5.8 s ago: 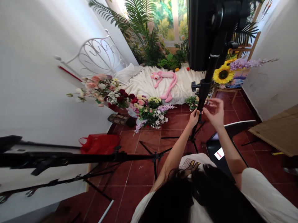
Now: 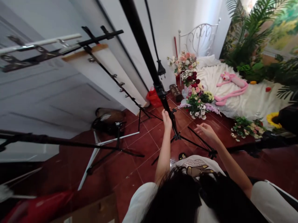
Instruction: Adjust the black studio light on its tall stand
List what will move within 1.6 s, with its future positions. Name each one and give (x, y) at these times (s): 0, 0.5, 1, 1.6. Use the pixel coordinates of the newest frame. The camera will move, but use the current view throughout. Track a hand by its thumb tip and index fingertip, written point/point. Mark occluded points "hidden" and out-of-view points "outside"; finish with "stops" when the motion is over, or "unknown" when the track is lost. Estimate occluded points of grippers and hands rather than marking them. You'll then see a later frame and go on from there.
right hand: (196, 125)/(201, 129) (176, 111)/(172, 110) (171, 113)/(169, 109) (177, 114)/(171, 109)

